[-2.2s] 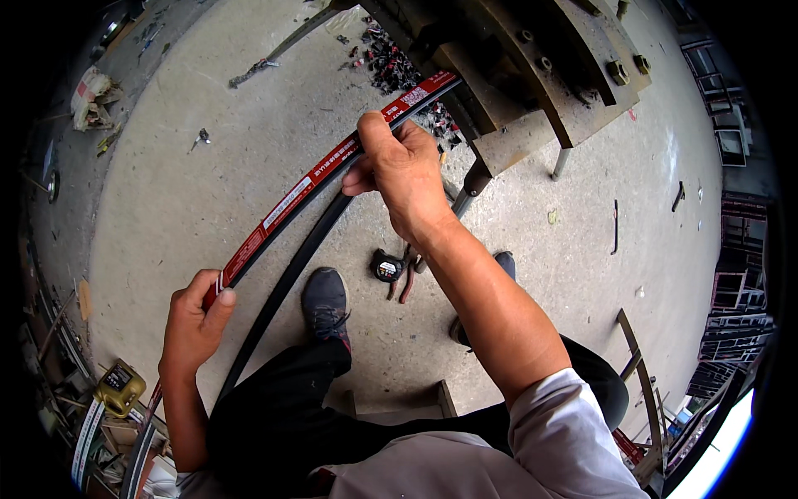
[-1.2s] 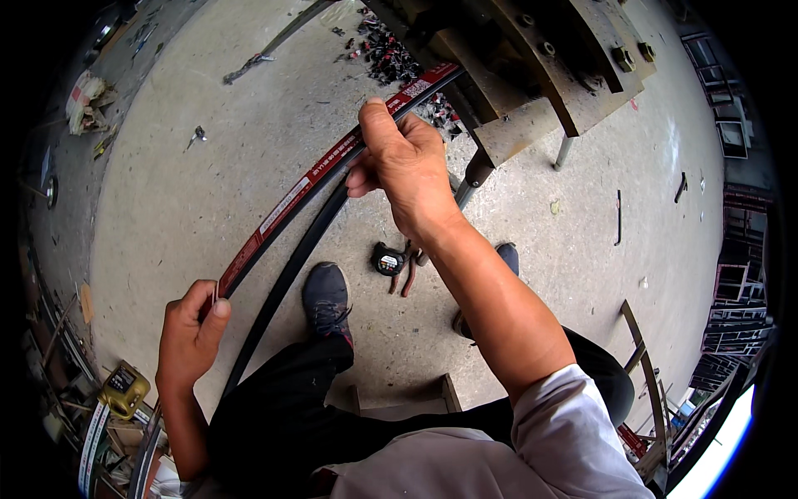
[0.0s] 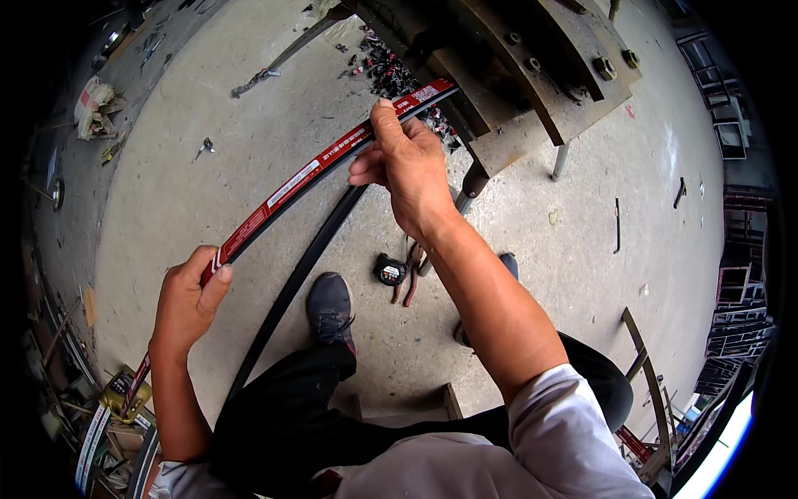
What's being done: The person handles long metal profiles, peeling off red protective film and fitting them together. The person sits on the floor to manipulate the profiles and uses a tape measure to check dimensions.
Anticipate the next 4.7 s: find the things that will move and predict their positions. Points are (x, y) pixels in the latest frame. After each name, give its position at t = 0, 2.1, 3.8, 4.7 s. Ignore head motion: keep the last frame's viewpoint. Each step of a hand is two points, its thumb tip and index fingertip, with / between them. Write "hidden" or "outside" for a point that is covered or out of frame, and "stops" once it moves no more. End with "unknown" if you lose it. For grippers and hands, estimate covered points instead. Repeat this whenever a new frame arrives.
long black metal profile with red film: (284, 195) (202, 267) (207, 269) (216, 254)
left hand: (230, 266)/(220, 264) (358, 138)/(325, 151) (367, 138)/(334, 150) (360, 137)/(328, 149)

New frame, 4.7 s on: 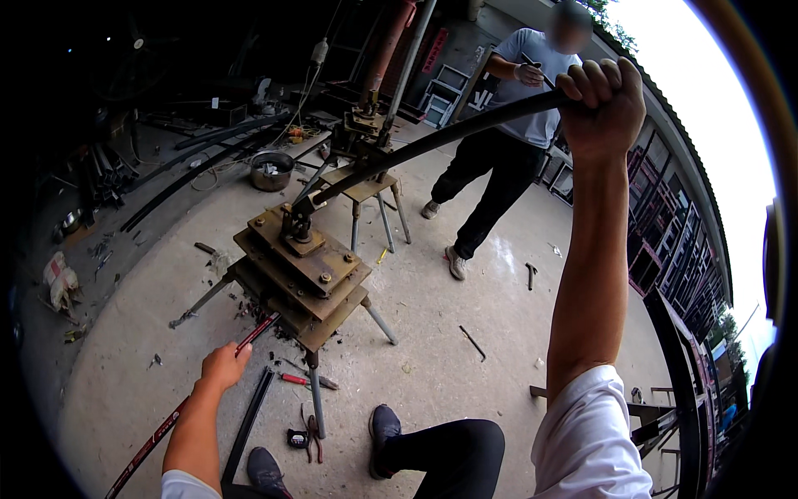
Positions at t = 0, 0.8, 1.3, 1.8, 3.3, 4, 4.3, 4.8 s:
long black metal profile with red film: (185, 407) (185, 411) (187, 420) (201, 467) stops
black metal profile with red film: (549, 82) (549, 82) (549, 82) (549, 82) (737, 282) (260, 198) (233, 367) (261, 358)
long dark press lever handle: (449, 133) (456, 129) (455, 122) (449, 127) (348, 184) stops
left hand: (249, 347)/(236, 357) (247, 348)/(235, 354) (233, 363)/(221, 360) (252, 380)/(237, 370) (288, 399)/(272, 384) (325, 416)/(308, 345) (250, 367)/(268, 368) (225, 361)/(239, 345)
right hand: (618, 55)/(619, 94) (619, 57)/(611, 87) (607, 57)/(596, 83) (607, 56)/(590, 80) (741, 257)/(715, 256) (362, 341)/(389, 328) (308, 369)/(324, 361) (298, 368)/(305, 351)

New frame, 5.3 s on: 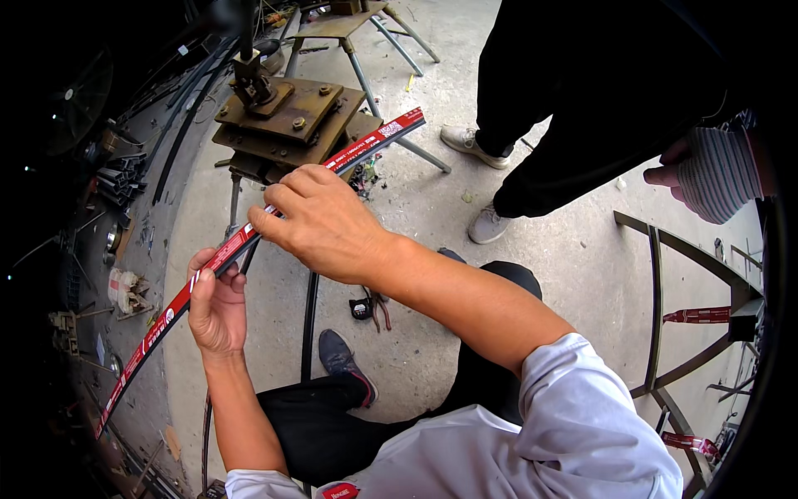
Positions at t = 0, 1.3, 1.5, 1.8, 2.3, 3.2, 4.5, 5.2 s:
long black metal profile with red film: (208, 402) (208, 402) (208, 402) (208, 402) (208, 402) (214, 357) stops
black metal profile with red film: (237, 246) (243, 248) (244, 249) (248, 252) (248, 289) (260, 324) (274, 331) (273, 336)
left hand: (205, 274)/(209, 249) (203, 276)/(212, 255) (197, 270)/(213, 256) (195, 264)/(220, 256) (221, 288)/(249, 282) (244, 282)/(240, 279) (248, 274)/(247, 288) (248, 274)/(248, 288)
right hand: (280, 233)/(265, 215) (282, 240)/(270, 219) (282, 242)/(277, 227) (282, 243)/(285, 234) (294, 278)/(306, 258) (305, 306)/(313, 282) (319, 325)/(319, 305) (320, 328)/(318, 307)

